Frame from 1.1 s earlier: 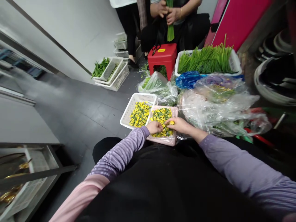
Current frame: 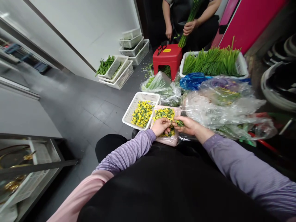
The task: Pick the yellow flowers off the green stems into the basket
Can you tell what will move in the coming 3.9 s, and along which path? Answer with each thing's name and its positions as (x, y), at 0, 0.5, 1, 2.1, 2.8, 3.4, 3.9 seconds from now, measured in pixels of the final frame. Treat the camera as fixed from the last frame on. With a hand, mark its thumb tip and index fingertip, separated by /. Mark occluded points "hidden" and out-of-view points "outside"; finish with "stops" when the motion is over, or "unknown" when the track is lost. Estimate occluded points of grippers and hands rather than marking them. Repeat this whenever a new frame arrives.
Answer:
small bunch of yellow flowers with green stems: (178, 122) (181, 117) (179, 120) (182, 119) (172, 122) (175, 121) (175, 123)
left hand: (173, 123)/(172, 124) (172, 125)/(172, 126) (174, 124)/(173, 126) (169, 130)/(166, 131) (167, 122)/(166, 123) (169, 126)/(168, 126) (170, 127)/(167, 127)
right hand: (173, 119)/(174, 122) (175, 117)/(177, 118) (174, 120)/(176, 121) (177, 118)/(176, 116) (168, 126)/(167, 122) (170, 122)/(172, 121) (171, 123)/(171, 122)

